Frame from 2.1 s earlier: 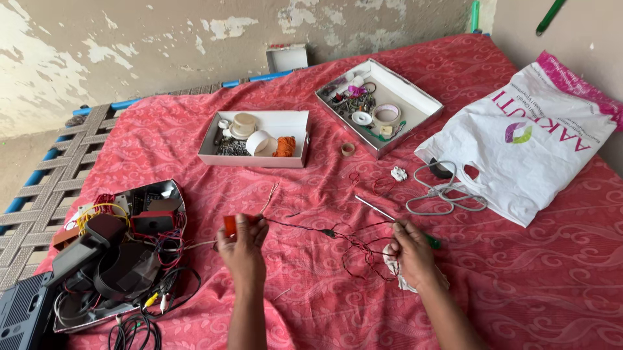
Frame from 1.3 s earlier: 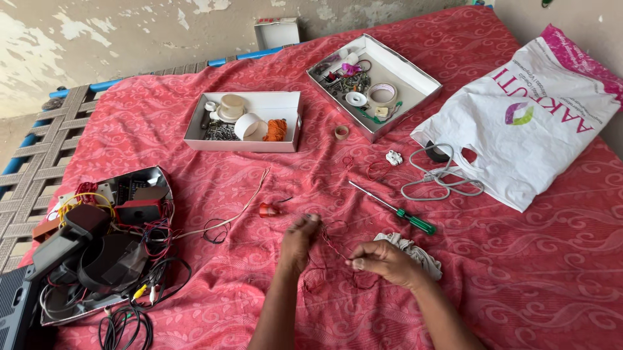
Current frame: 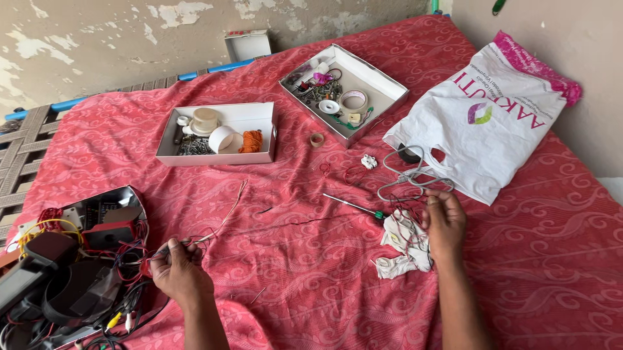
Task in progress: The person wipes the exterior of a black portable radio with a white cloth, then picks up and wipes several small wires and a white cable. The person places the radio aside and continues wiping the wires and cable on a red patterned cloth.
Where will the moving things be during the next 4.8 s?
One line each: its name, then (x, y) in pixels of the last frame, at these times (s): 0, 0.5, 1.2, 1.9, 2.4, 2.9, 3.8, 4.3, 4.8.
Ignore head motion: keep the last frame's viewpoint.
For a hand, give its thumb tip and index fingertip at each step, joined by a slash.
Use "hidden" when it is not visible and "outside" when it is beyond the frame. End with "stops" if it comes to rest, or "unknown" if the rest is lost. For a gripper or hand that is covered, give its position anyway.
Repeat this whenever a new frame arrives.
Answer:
red-black twisted wire with red lamp: (311, 221) (332, 268) (312, 223) (334, 254) (321, 236) (321, 235) (320, 250) (320, 248) (312, 240)
left hand: (171, 242)/(172, 245) (333, 271)/(327, 247) (226, 234)/(234, 234) (327, 252)/(328, 242) (291, 229)/(299, 235) (298, 236)/(304, 238) (315, 244)/(316, 243) (306, 237)/(308, 236) (240, 229)/(249, 232)
right hand: (429, 200)/(424, 196) (351, 250)/(340, 250) (409, 206)/(404, 202) (366, 231)/(358, 229) (353, 238)/(356, 219) (340, 243)/(336, 228) (341, 239)/(336, 232) (337, 244)/(335, 233) (354, 232)/(355, 230)

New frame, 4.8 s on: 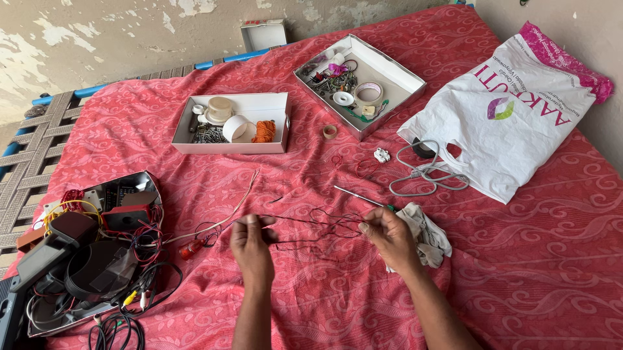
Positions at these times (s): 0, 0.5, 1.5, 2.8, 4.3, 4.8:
red-black twisted wire with red lamp: (321, 231) (307, 251) (337, 251) (310, 230) (336, 242) (311, 223)
left hand: (250, 218)/(259, 221) (267, 218)/(275, 221) (327, 233)/(318, 213) (242, 215)/(243, 217) (333, 237)/(334, 235) (291, 224)/(293, 228)
right hand: (364, 225)/(365, 224) (355, 230)/(354, 216) (356, 229)/(352, 221) (397, 208)/(407, 194) (342, 242)/(341, 225) (363, 232)/(350, 217)

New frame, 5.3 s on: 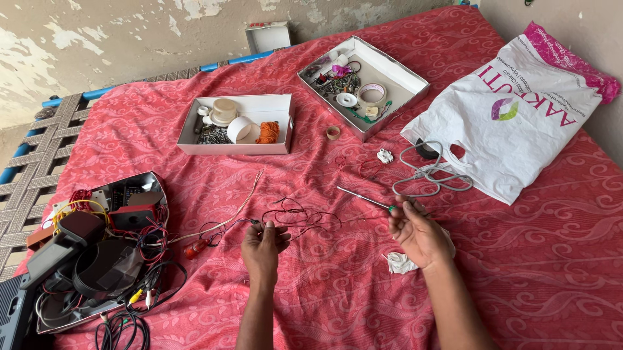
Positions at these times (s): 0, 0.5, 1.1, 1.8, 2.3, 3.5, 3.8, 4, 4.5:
red-black twisted wire with red lamp: (297, 220) (307, 224) (290, 232) (291, 234) (304, 232) (317, 209) (305, 204) (298, 201) (308, 201)
white wiping cloth: (407, 259) (407, 259) (407, 259) (407, 259) (431, 206) (356, 254) (366, 255) (377, 233) (324, 227)
left hand: (269, 221)/(272, 226) (294, 220)/(292, 226) (237, 211)/(243, 217) (230, 212)/(238, 203) (266, 210)/(272, 210) (274, 180)/(253, 160) (232, 165)/(207, 151) (271, 178)/(247, 157) (316, 204)/(288, 171)
right hand: (404, 206)/(396, 200) (381, 220)/(390, 205) (352, 227)/(347, 225) (400, 213)/(411, 188) (454, 201)/(475, 187) (350, 246)/(354, 228) (365, 241)/(368, 222) (382, 213)/(397, 195) (317, 226)/(317, 208)

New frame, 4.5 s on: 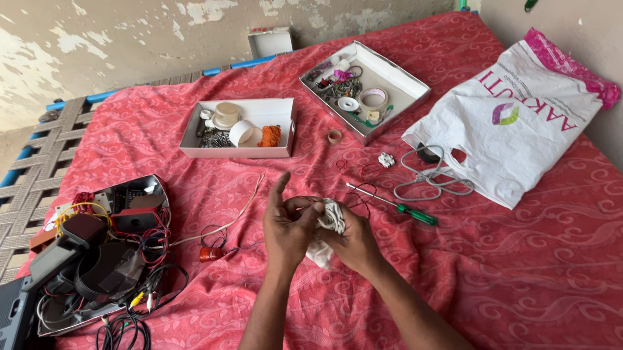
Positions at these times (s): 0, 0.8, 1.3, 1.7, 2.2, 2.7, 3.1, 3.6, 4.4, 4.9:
red-black twisted wire with red lamp: (310, 204) (307, 206) (311, 210) (315, 207) (296, 198) (291, 205) (315, 205) (307, 215) (312, 212) (298, 183)
white wiping cloth: (326, 228) (369, 251) (335, 221) (332, 235) (362, 248) (405, 248) (380, 215) (345, 235) (327, 230) (389, 233)
left hand: (317, 207)/(290, 175) (287, 194)/(261, 170) (321, 216)/(303, 185) (316, 211)/(295, 184) (219, 166)/(183, 154) (126, 160)/(82, 159) (313, 208)/(314, 203) (303, 217)/(300, 212) (315, 206)/(306, 199) (165, 147)/(140, 166)
right hand: (318, 229)/(318, 211) (366, 234)/(374, 208) (329, 229)/(331, 202) (324, 228)/(323, 215) (371, 240)/(371, 223) (429, 240)/(426, 220) (397, 201)/(407, 177) (354, 204)/(352, 191) (327, 227)/(326, 208) (398, 220)/(402, 195)

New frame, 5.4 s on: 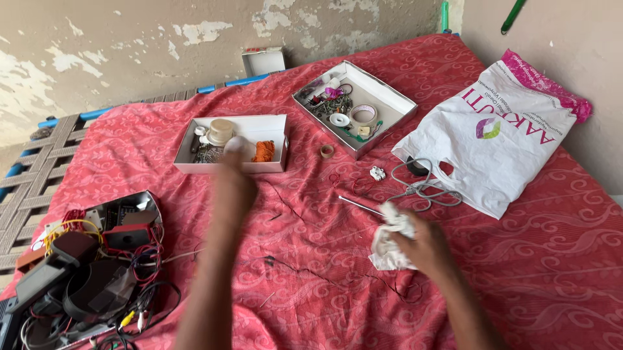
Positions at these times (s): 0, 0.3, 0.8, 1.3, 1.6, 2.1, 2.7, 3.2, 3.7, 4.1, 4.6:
red-black twisted wire with red lamp: (290, 214) (333, 219) (292, 169) (281, 217) (278, 213) (302, 215) (305, 207) (300, 216) (300, 201) (303, 185) (270, 219)
white wiping cloth: (391, 240) (360, 231) (398, 194) (357, 226) (339, 238) (469, 203) (332, 232) (360, 269) (325, 215) (334, 223) (408, 221)
left hand: (240, 167)/(244, 137) (336, 225)/(340, 218) (222, 143)/(215, 153) (328, 223)/(307, 244) (317, 203)/(322, 211) (288, 200)/(292, 204) (323, 211)/(322, 221) (282, 192)/(287, 197) (310, 203)/(310, 206) (282, 158)/(285, 168) (67, 133)/(71, 126)
right hand: (391, 232)/(397, 210) (358, 232)/(358, 207) (400, 203)/(408, 179) (355, 219)/(353, 208) (345, 238)/(342, 215) (476, 193)/(479, 176) (321, 231)/(324, 212) (352, 263)/(352, 241) (319, 227)/(318, 198) (327, 220)/(329, 202) (414, 198)/(424, 176)

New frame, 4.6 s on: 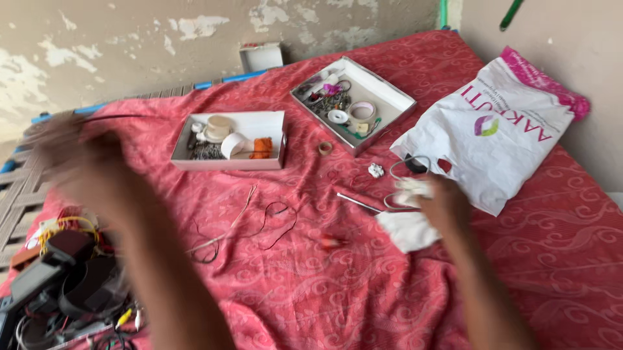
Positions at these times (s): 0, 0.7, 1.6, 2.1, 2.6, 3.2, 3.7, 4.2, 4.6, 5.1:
red-black twisted wire with red lamp: (273, 214) (295, 185) (300, 187) (302, 185) (307, 189) (272, 169) (273, 205) (268, 201) (263, 200) (267, 209)
white wiping cloth: (410, 219) (305, 221) (313, 197) (313, 222) (313, 233) (378, 215) (344, 244) (348, 218) (337, 243) (354, 242)
left hand: (70, 122)/(74, 116) (300, 182)/(301, 181) (304, 183)/(304, 179) (302, 184)/(304, 179) (310, 177)/(302, 177) (133, 126)/(129, 135) (328, 214)/(335, 222) (304, 203)/(316, 205) (297, 198)/(307, 199) (314, 215)/(322, 213)
right hand: (417, 196)/(428, 174) (299, 209)/(296, 189) (314, 206)/(312, 176) (335, 208)/(320, 193) (315, 209)/(310, 211) (375, 211)/(372, 196) (339, 238)/(332, 231) (352, 222)/(348, 210) (333, 249)/(327, 238) (358, 220)/(353, 221)

